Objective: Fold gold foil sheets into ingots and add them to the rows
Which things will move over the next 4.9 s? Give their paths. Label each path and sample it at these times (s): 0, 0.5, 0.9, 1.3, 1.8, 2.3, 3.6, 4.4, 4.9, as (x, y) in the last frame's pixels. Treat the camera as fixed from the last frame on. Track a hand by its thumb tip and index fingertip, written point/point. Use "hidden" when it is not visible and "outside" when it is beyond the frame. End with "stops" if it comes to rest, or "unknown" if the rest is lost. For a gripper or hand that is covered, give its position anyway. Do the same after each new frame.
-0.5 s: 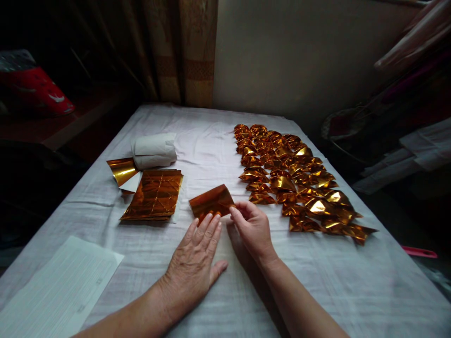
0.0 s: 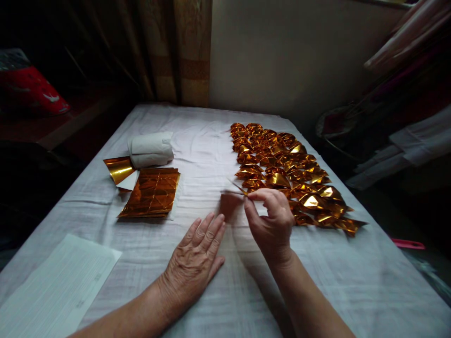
gold foil sheet with white back: (235, 190) (222, 202) (217, 206) (214, 210) stops
left hand: (225, 255)/(226, 226) (208, 233)/(213, 214) (205, 224)/(207, 225) (201, 222)/(204, 222) (199, 224)/(204, 220) (205, 225)/(203, 226) (203, 224)/(210, 215) (216, 240)/(219, 220) (214, 239)/(217, 220)
right hand: (248, 197)/(246, 199) (216, 222)/(211, 225) (212, 230)/(205, 219) (221, 223)/(213, 205) (222, 220)/(217, 213) (221, 222)/(217, 219) (229, 209)/(227, 206) (224, 219)/(217, 213) (229, 230)/(224, 215)

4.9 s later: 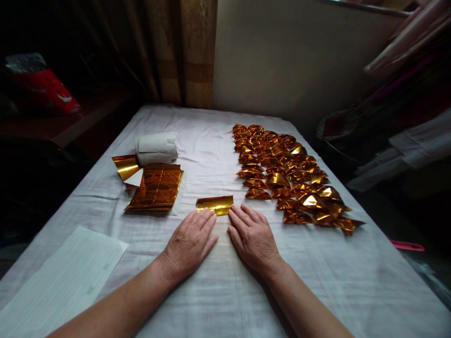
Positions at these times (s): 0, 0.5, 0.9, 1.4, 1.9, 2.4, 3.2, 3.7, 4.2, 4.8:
gold foil sheet with white back: (215, 206) (214, 206) (215, 206) (215, 206) (215, 204) (217, 205) (216, 207) (217, 201) (218, 206) (218, 218)
left hand: (215, 234)/(218, 216) (213, 235)/(211, 217) (212, 235)/(210, 218) (204, 236)/(202, 218) (206, 232)/(205, 214) (207, 231)/(209, 214) (209, 230)/(210, 211) (217, 237)/(219, 213) (211, 225)/(212, 215) (196, 218)/(212, 204)
right hand: (230, 226)/(226, 212) (227, 226)/(222, 210) (224, 228)/(220, 211) (229, 227)/(226, 210) (235, 221)/(232, 205) (237, 218)/(237, 198) (236, 218)/(235, 199) (228, 225)/(229, 202) (225, 231)/(221, 208) (242, 213)/(237, 204)

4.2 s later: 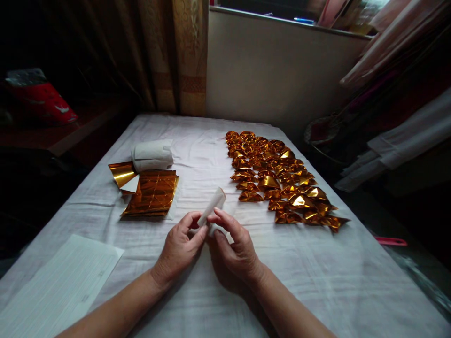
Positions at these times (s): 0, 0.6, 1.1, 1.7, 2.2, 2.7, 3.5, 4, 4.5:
gold foil sheet with white back: (212, 208) (213, 220) (211, 222) (215, 228) (212, 220) stops
left hand: (206, 227)/(208, 218) (192, 221)/(206, 206) (196, 225)/(208, 215) (203, 237)/(213, 231) (203, 235)/(213, 229) (203, 233)/(203, 233) (200, 226)/(203, 215) (215, 246)/(217, 236) (214, 247)/(217, 236)
right hand: (219, 232)/(214, 210) (235, 215)/(230, 206) (231, 220)/(221, 214) (229, 230)/(221, 228) (229, 226)/(219, 223) (229, 232)/(220, 231) (225, 224)/(227, 229) (229, 223)/(225, 214) (222, 226)/(219, 229)

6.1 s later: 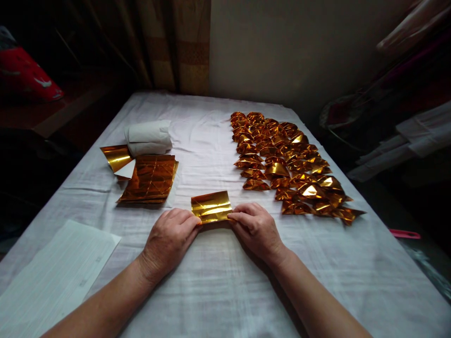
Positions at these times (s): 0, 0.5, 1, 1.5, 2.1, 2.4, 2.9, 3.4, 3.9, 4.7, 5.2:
gold foil sheet with white back: (211, 208) (212, 208) (209, 206) (211, 208) (211, 208) (212, 205) (207, 199) (207, 198) (210, 203) stops
left hand: (201, 224)/(199, 224) (197, 220)/(198, 215) (197, 219)/(198, 212) (194, 219)/(197, 212) (198, 223)/(194, 220) (195, 219)/(194, 220) (191, 200)/(189, 198) (192, 189)/(189, 171) (205, 211)/(208, 205) (205, 220)/(207, 209) (207, 224)/(208, 210)
right hand: (231, 219)/(228, 219) (231, 214)/(233, 219) (218, 230)/(210, 216) (233, 234)/(227, 213) (229, 219)/(227, 202) (229, 214)/(226, 210) (229, 194)/(222, 194) (232, 201)/(226, 180) (230, 212)/(218, 204) (215, 226)/(213, 207) (234, 214)/(221, 197)

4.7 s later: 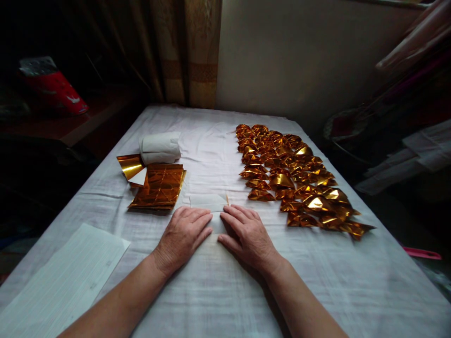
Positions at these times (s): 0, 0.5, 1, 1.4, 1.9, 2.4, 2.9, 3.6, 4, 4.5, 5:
left hand: (211, 228)/(213, 217) (212, 232)/(214, 219) (215, 237)/(215, 215) (211, 236)/(214, 209) (209, 227)/(211, 216) (211, 233)/(209, 215) (203, 219)/(203, 216) (200, 214)/(203, 196) (206, 224)/(212, 214) (216, 236)/(218, 216) (217, 242)/(217, 216)
right hand: (220, 235)/(219, 215) (239, 224)/(227, 206) (231, 228)/(226, 207) (224, 230)/(215, 211) (217, 233)/(216, 212) (225, 223)/(217, 215) (226, 217)/(221, 217) (227, 208)/(225, 211) (225, 208)/(226, 211) (230, 209)/(227, 199) (217, 234)/(216, 210)

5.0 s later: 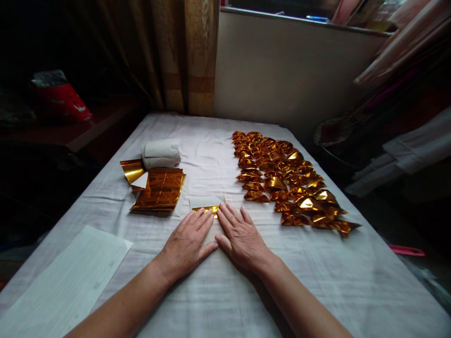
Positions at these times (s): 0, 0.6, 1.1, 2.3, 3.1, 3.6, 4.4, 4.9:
gold foil sheet with white back: (208, 207) (209, 209) (211, 210) (210, 211) (215, 214) (215, 214) (213, 216) (213, 218)
left hand: (216, 242)/(216, 217) (208, 240)/(200, 221) (201, 234)/(202, 221) (196, 223)/(202, 213) (213, 232)/(211, 232) (208, 229)/(204, 232) (205, 227)/(200, 231) (200, 229)/(200, 231)
right hand: (216, 235)/(215, 211) (221, 234)/(221, 210) (226, 230)/(226, 208) (224, 231)/(218, 216) (216, 229)/(214, 228) (214, 227)/(217, 230) (214, 225)/(218, 228) (218, 224)/(218, 227)

